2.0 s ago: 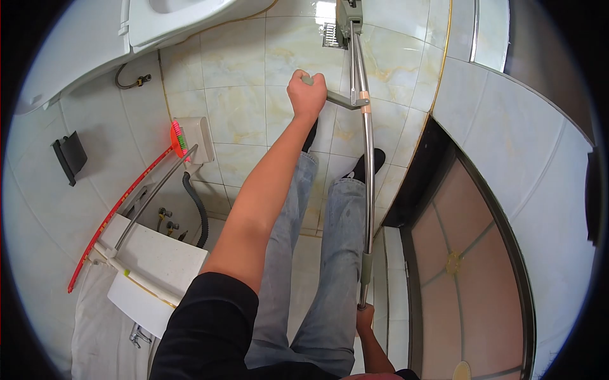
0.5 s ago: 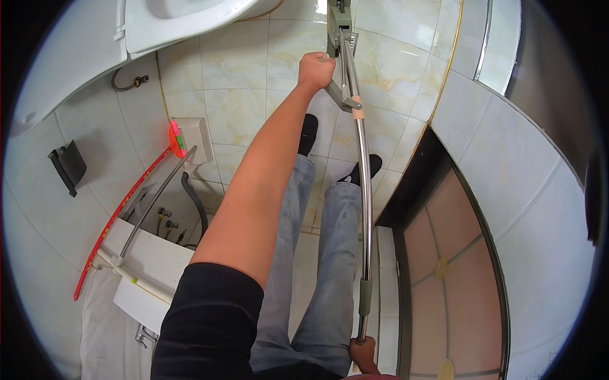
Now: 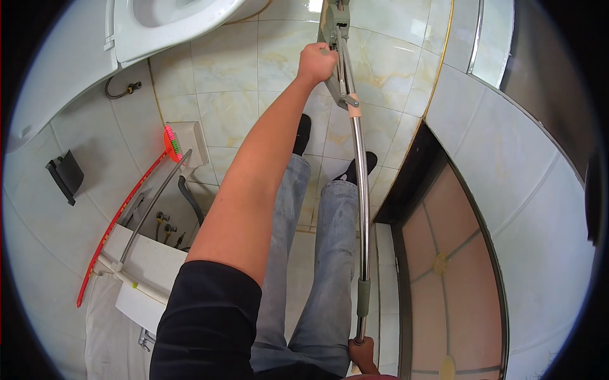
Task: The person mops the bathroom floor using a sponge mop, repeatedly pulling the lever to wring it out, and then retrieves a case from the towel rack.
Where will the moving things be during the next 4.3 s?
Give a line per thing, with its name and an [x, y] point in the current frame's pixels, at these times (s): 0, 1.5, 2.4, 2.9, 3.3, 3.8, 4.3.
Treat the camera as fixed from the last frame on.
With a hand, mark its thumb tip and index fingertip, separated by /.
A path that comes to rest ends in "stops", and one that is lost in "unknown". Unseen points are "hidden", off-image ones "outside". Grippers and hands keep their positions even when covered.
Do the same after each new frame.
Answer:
sponge mop with metal pole: [361, 161] [358, 247] [363, 234] [369, 184] [401, 134] [350, 266] [331, 209]
left hand: [334, 55]/[328, 59] [352, 91]/[339, 102] [369, 238]/[365, 248] [379, 94]/[368, 107] [393, 117]/[397, 134] [363, 287]/[358, 297] [345, 188]/[341, 209]
right hand: [352, 341]/[355, 348] [346, 375]/[350, 378] [344, 374]/[347, 378] [346, 327]/[345, 327] [358, 301]/[362, 301] [348, 376]/[351, 379] [310, 358]/[308, 353]

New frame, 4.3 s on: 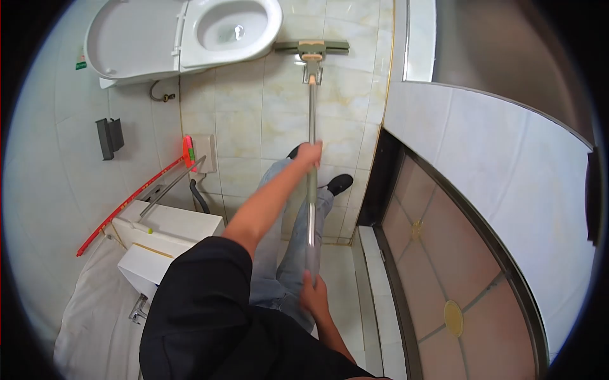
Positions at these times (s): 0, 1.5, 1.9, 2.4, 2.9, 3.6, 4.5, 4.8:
sponge mop with metal pole: [312, 138] [381, 124] [405, 106] [347, 250] [298, 193] [342, 257] [380, 118] [368, 175]
left hand: [321, 140]/[320, 154] [374, 124]/[370, 127] [336, 152]/[331, 153] [346, 248]/[358, 260] [307, 192]/[314, 211] [346, 265]/[343, 277] [376, 135]/[367, 131] [359, 198]/[350, 193]
right hand: [307, 272]/[305, 279] [367, 243]/[358, 254] [371, 191]/[372, 198] [364, 348]/[371, 342] [324, 304]/[329, 308] [337, 350]/[333, 356] [361, 217]/[351, 228] [337, 275]/[335, 277]

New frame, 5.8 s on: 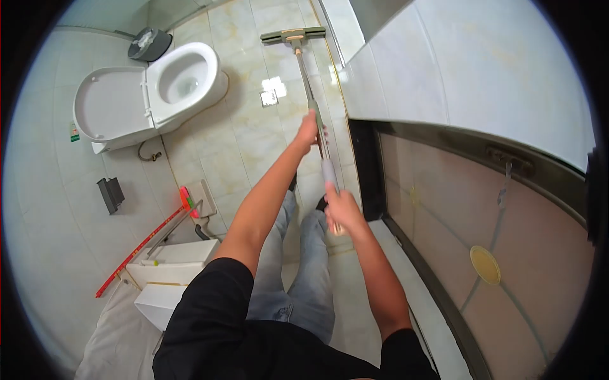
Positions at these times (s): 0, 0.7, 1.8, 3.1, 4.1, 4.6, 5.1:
sponge mop with metal pole: [308, 90] [305, 123] [263, 61] [325, 125] [374, 64] [383, 45] [343, 45]
left hand: [315, 114]/[318, 120] [295, 209]/[295, 214] [275, 95]/[277, 95] [394, 121]/[368, 131] [487, 66]/[477, 39] [457, 21]/[451, 2] outside
right hand: [328, 183]/[327, 203] [325, 224]/[331, 224] [272, 122]/[285, 120] [478, 288]/[481, 268] [536, 181]/[526, 190] [515, 159]/[507, 167] [513, 155]/[506, 158]

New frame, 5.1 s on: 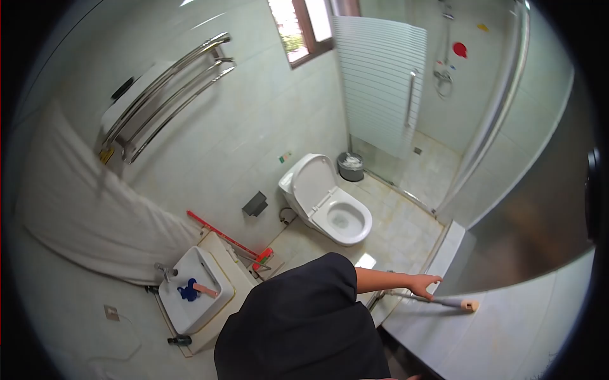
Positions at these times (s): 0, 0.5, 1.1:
small black case: [122, 89] [122, 89] [116, 78]

